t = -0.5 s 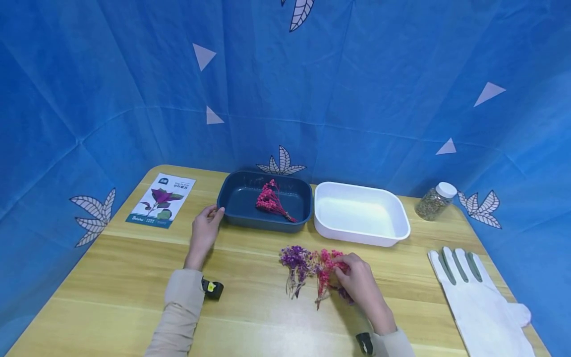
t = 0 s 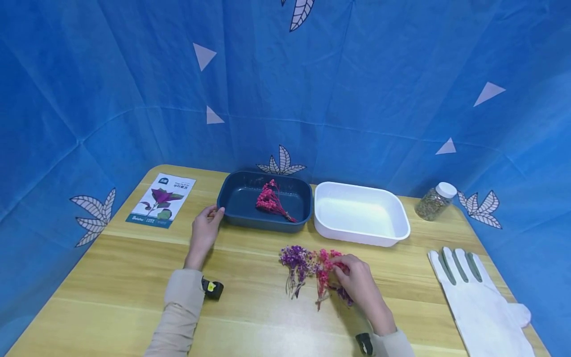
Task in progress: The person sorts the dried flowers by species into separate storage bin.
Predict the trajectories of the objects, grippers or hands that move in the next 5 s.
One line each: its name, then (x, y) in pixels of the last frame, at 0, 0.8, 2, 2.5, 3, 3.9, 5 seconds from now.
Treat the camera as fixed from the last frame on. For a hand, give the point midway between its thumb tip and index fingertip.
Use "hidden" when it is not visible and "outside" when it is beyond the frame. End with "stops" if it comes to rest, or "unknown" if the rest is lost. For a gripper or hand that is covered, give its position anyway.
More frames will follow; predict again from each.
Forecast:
dense pink dried flower sprig: (335, 261) (335, 261) (339, 265) (344, 266) (345, 270) (336, 249) (273, 197)
right hand: (333, 264) (331, 263) (330, 265) (345, 261) (350, 275) (339, 257) (282, 203)

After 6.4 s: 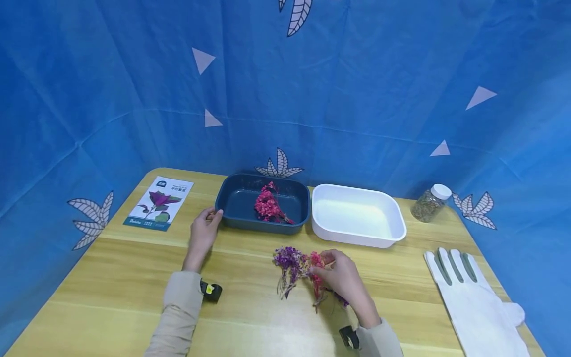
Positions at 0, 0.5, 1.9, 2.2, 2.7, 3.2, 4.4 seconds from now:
loose pink dried flower sprig: (316, 270) (318, 269) (319, 255) (320, 252) (323, 251) (317, 235) (284, 205)
right hand: (317, 260) (319, 278) (323, 272) (322, 269) (325, 265) (319, 251) (297, 203)

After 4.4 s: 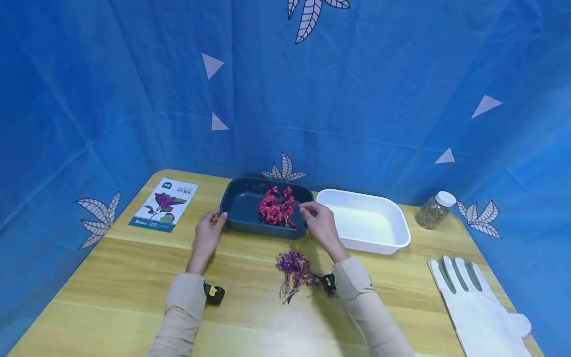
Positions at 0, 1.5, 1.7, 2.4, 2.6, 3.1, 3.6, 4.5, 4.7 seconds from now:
dense purple dried flower sprig: (287, 265) (287, 265) (287, 265) (290, 264) (289, 264) (291, 260) (294, 254) stops
sparse purple dried flower sprig: (300, 269) (300, 269) (300, 269) (300, 269) (300, 269) (303, 268) (306, 264) (301, 257) (307, 254)
left hand: (225, 210) (272, 233) (281, 240) (292, 255) (291, 257) (293, 250) (295, 245) stops
right hand: (301, 207) (407, 239) stops

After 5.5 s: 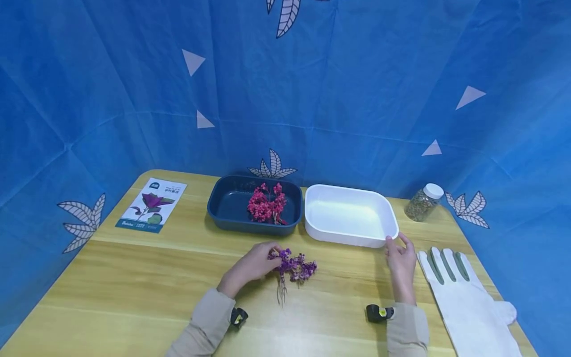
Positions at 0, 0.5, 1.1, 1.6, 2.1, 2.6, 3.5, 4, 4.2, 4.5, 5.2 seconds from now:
dense purple dried flower sprig: (282, 261) (286, 260) (285, 266) (286, 269) (285, 269) (287, 270) (284, 270) (274, 267) (272, 271) (271, 267) (295, 238)
sparse purple dried flower sprig: (295, 267) (300, 269) (297, 272) (295, 279) stops
left hand: (284, 255) (288, 252) (289, 258) (296, 275) (295, 275) (295, 271) (296, 272) (286, 267) (280, 272) (277, 267) (296, 234)

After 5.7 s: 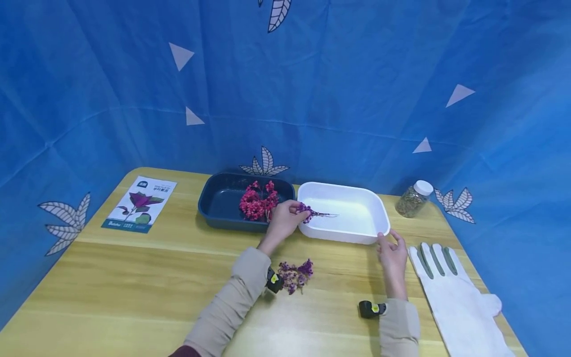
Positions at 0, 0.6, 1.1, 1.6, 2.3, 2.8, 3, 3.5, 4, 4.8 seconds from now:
sparse purple dried flower sprig: (290, 278) (290, 278) (290, 278) (288, 278) (287, 277) (290, 264) (300, 242) (324, 206) (326, 221) (327, 220)
left hand: (307, 208) (311, 211) (299, 235) (286, 263) (273, 281) (279, 268) (289, 249) (315, 215) (320, 210) (303, 232)

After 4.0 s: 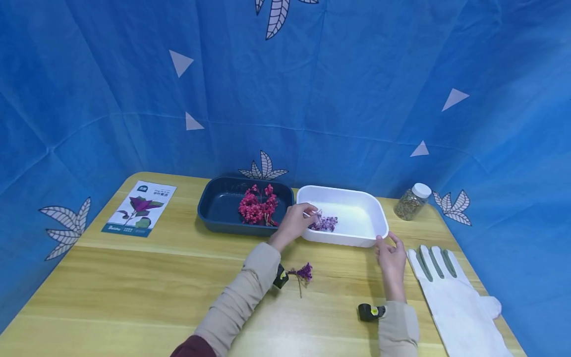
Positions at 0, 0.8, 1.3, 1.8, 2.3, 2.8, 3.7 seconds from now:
small dark purple dried flower sprig: (304, 272) (304, 272) (304, 272) (303, 271) (306, 270) (317, 236) (318, 219)
left hand: (319, 213) (302, 234) (296, 252) (296, 266) (296, 268) (305, 235) (315, 214)

